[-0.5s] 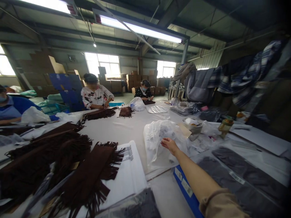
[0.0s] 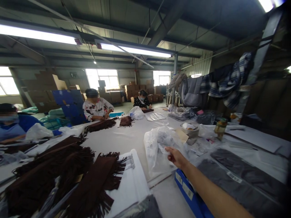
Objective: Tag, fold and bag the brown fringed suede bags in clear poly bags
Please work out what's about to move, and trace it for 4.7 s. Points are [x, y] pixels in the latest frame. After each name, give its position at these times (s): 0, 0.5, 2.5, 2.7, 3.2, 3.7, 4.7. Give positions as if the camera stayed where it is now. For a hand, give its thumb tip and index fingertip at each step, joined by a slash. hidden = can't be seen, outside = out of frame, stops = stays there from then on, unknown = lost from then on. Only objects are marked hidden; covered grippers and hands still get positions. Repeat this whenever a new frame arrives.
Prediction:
clear poly bag containing folded suede bag: [141, 211] [141, 211] [141, 211] [141, 211] outside outside outside
small translucent white packet: [165, 151] outside outside outside hidden outside outside
right hand: [165, 149]/[165, 150] outside outside outside unknown

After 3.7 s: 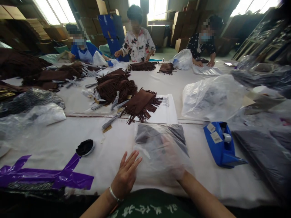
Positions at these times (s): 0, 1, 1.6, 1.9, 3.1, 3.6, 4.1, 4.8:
clear poly bag containing folded suede bag: [161, 148] [161, 147] [161, 147] [161, 147] [160, 131] [159, 133] [157, 136] [157, 142]
small translucent white packet: [157, 167] [153, 139] [153, 139] [153, 139] hidden hidden hidden hidden
left hand: [133, 169]/[142, 159] [126, 175]/[143, 164] [122, 171]/[139, 167] [163, 177]/[168, 169] [186, 153]/[194, 156] unknown
right hand: [158, 152]/[160, 142] [187, 187]/[178, 183] [195, 176]/[183, 168] [192, 183]/[188, 167] [201, 173]/[197, 165] unknown

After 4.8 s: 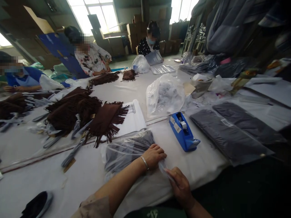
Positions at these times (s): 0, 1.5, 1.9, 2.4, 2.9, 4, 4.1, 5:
clear poly bag containing folded suede bag: [130, 156] [129, 160] [128, 158] [128, 156] [129, 161] [130, 167] [130, 167] [128, 174]
left hand: [161, 162]/[167, 158] [163, 157]/[161, 156] [162, 158]/[162, 155] [163, 154]/[164, 150] [165, 163]/[168, 152] outside/[113, 202] outside/[109, 207] [91, 198]/[96, 195]

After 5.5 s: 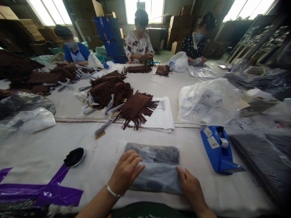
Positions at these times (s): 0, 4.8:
right hand: [179, 170]/[178, 177] [248, 163]/[247, 155]

